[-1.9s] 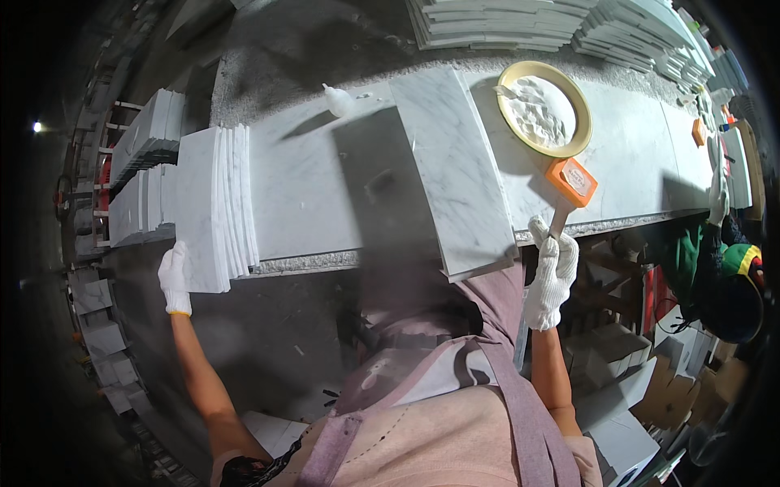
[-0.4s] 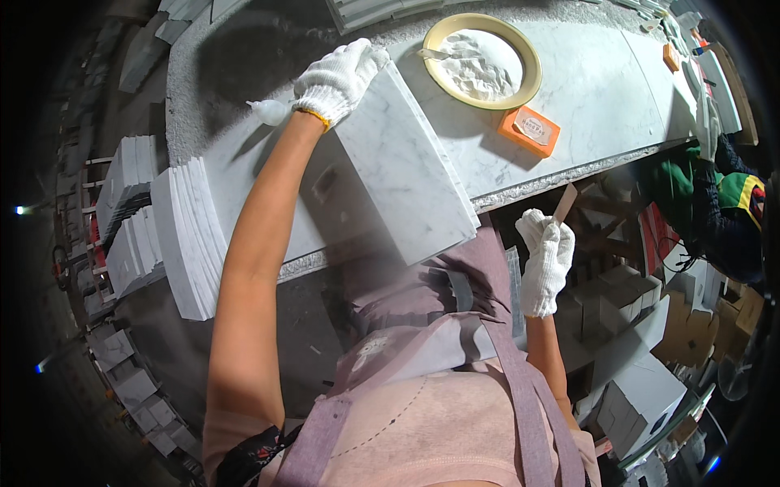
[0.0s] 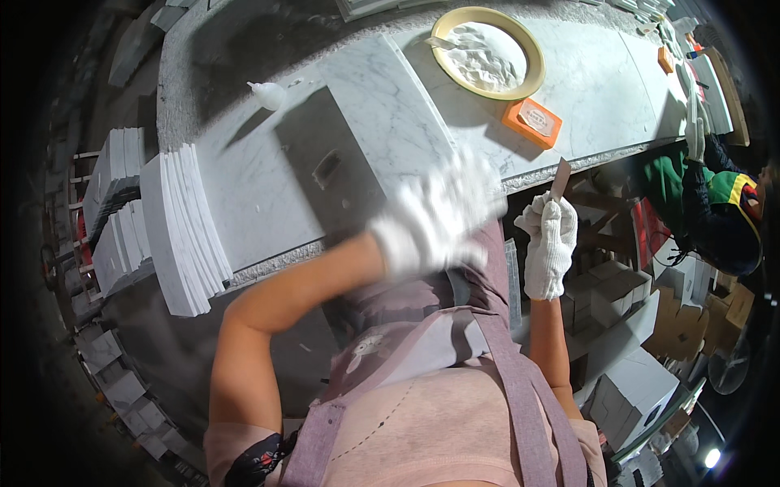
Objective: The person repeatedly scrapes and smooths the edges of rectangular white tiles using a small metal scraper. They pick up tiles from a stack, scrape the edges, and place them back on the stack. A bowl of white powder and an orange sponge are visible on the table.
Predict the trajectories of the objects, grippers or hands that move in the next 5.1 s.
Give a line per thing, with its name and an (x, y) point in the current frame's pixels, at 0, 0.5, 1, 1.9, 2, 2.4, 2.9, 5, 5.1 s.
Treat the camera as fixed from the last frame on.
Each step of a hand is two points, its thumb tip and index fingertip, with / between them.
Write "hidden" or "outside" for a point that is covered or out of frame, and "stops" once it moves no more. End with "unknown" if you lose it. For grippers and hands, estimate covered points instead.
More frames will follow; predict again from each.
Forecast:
small metal scraper: (559, 181) (541, 181) (463, 207) (517, 185) (522, 174) (522, 159) (496, 88) (419, 79) (429, 75)
left hand: (482, 256)/(495, 193) (468, 267)/(478, 233) (428, 257)/(421, 235) (373, 213)/(366, 200) (378, 216)/(370, 201) (377, 141)/(369, 108) (363, 121)/(336, 94) (314, 146)/(296, 139) (308, 143)/(285, 138)
right hand: (552, 205)/(545, 199) (534, 206)/(527, 200) (484, 235)/(476, 210) (517, 208)/(507, 201) (520, 200)/(512, 193) (518, 184)/(511, 180) (508, 108)/(510, 93) (444, 93)/(442, 76) (457, 90)/(459, 71)

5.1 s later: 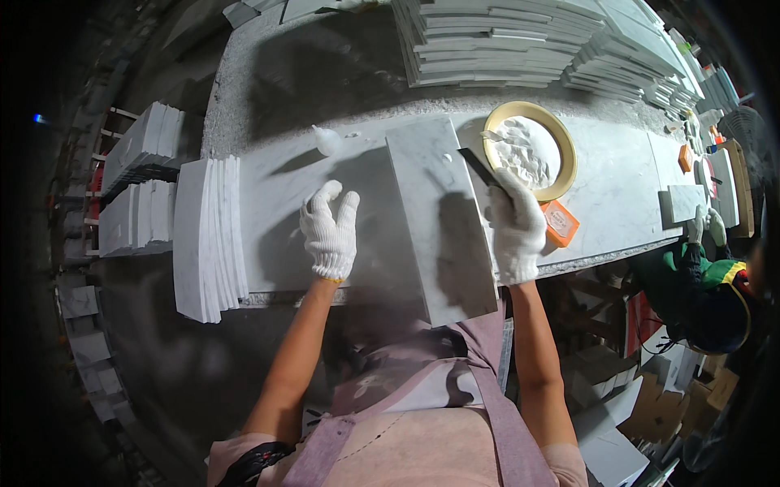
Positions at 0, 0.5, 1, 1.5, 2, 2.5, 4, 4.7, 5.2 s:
small metal scraper: (478, 168) (544, 218) (495, 182) (459, 172) (454, 165) (452, 165) (471, 177) (447, 215) (446, 214)
small translucent glue bottle: (328, 141) (325, 137) (377, 201) (377, 211) (377, 216) (365, 220) (380, 169) (414, 157) (415, 156)
left hand: (353, 197)/(333, 186) (339, 141)/(314, 137) (388, 200)/(373, 187) (395, 212)/(384, 201) (395, 216)/(377, 202) (383, 218)/(358, 201) (388, 181)/(371, 155) (390, 159)/(406, 133) (398, 154)/(408, 136)
right hand: (499, 188)/(504, 170) (528, 237)/(515, 225) (491, 195)/(494, 169) (471, 191)/(462, 166) (467, 196)/(462, 173) (463, 197)/(457, 175) (480, 205)/(476, 178) (452, 254)/(456, 221) (457, 251)/(457, 221)

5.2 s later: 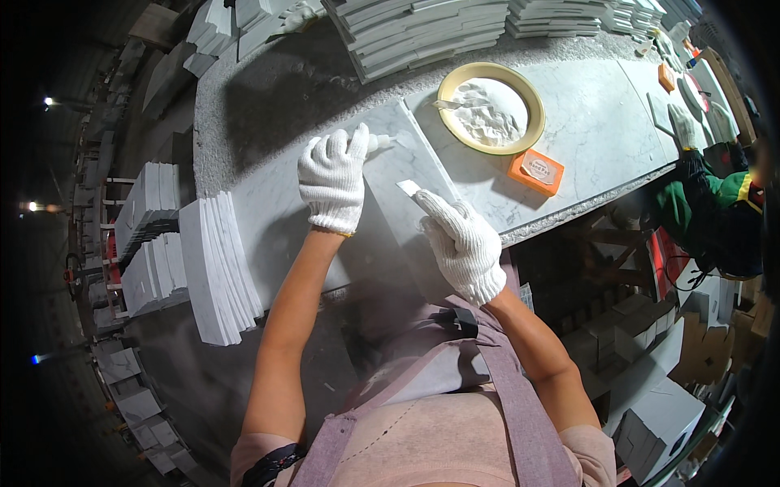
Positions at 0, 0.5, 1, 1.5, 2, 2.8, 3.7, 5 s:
small metal scraper: (412, 190) (412, 188) (416, 187) (476, 171) (481, 122) (451, 118) (388, 112) (384, 131)
small translucent glue bottle: (372, 145) (373, 144) (372, 144) (371, 145) (324, 189) (323, 218) (318, 233) (322, 231)
left hand: (360, 148)/(362, 128) (361, 148)/(362, 129) (360, 147)/(364, 129) (354, 152)/(359, 130) (337, 194)/(313, 177) (332, 223)/(309, 206) (328, 239)/(307, 221) (331, 237)/(308, 219)
right hand: (434, 223)/(422, 193) (435, 224)/(424, 192) (434, 225)/(431, 190) (490, 193)/(490, 169) (496, 141)/(490, 129) (465, 126)/(456, 112) (403, 123)/(397, 107) (397, 147)/(389, 130)

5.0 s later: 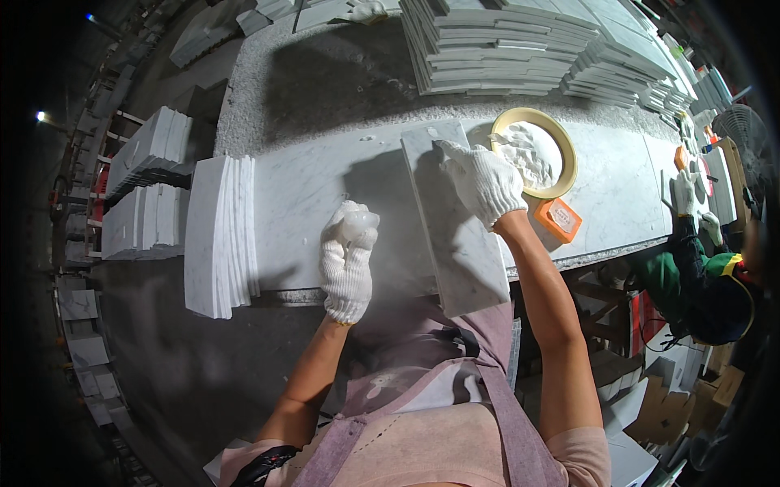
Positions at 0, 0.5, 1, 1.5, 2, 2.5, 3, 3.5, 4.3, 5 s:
small metal scraper: (440, 146) (438, 142) (450, 166) (434, 136) (439, 165) (436, 192) stops
small translucent glue bottle: (358, 225) (361, 225) (376, 152) (368, 171) (379, 152) (394, 136) (401, 133) stops
left hand: (368, 233)/(347, 209) (372, 232)/(353, 207) (378, 163)/(369, 139) (379, 179)/(363, 156) (377, 164)/(366, 137) (383, 147)/(384, 120) (382, 140)/(389, 116) stops
right hand: (449, 165)/(444, 147) (444, 161)/(442, 148) (458, 191)/(457, 166) (438, 158)/(437, 147) (450, 198)/(445, 169) (446, 233)/(445, 195) stops

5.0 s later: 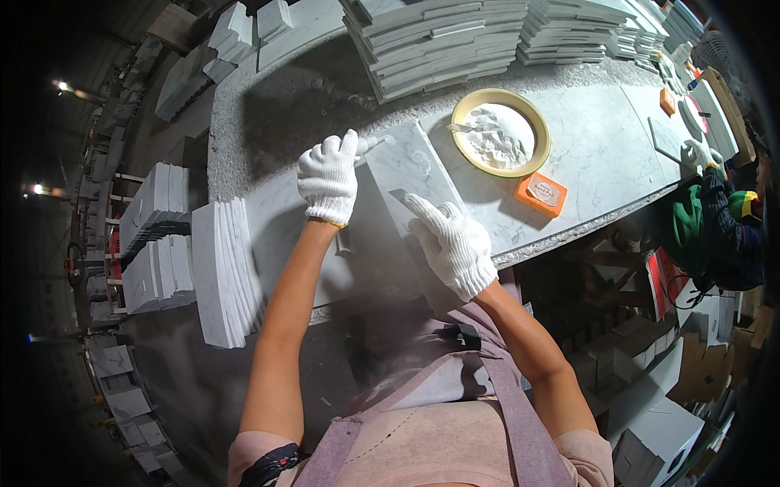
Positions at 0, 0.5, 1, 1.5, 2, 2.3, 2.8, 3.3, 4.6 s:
small metal scraper: (401, 196) (400, 195) (401, 196) (447, 238) (504, 239) (496, 220) (475, 222) (468, 226) (526, 231)
small translucent glue bottle: (362, 146) (363, 145) (363, 145) (316, 157) (342, 145) stops
left hand: (351, 155)/(350, 135) (350, 155)/(351, 134) (348, 153)/(350, 138) (328, 163)/(311, 152) (354, 153)/(335, 141) (356, 154)/(333, 139) (349, 240)/(334, 228) (314, 182)/(297, 166) (418, 265)/(395, 242)
right hand: (417, 231)/(409, 196) (419, 231)/(409, 197) (419, 234)/(409, 196) (456, 268)/(455, 234) (505, 268)/(515, 235) (497, 248)/(507, 216) (478, 249)/(483, 220) (474, 254)/(478, 221) (525, 244)/(517, 243)

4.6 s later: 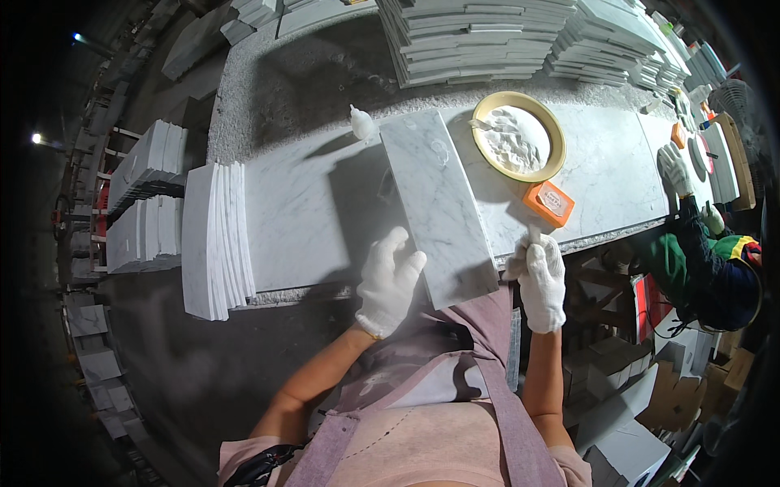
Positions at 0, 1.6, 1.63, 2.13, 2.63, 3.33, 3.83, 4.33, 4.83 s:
small metal scraper: (534, 236) (473, 233) (475, 234) (517, 240) (514, 242) (528, 250) (536, 255) (543, 254) (549, 222)
rectangular white marble tile: (439, 205) (439, 205) (439, 205) (439, 205) (439, 205) (417, 204) (415, 198) (423, 208) (431, 238)
left hand: (421, 256)/(400, 229) (403, 116)/(395, 92) (404, 113)/(395, 88) (447, 175)/(459, 137) (403, 156)/(397, 126) (412, 237)/(367, 230) (401, 207)/(391, 200) (402, 222)/(382, 207) (412, 260)/(406, 264)
right hand: (532, 249)/(523, 247) (483, 253)/(485, 240) (483, 253)/(485, 240) (518, 262)/(517, 250) (514, 262)/(520, 249) (451, 278)/(457, 268) (536, 274)/(534, 266) (542, 273)/(539, 265) (537, 246)/(537, 228)

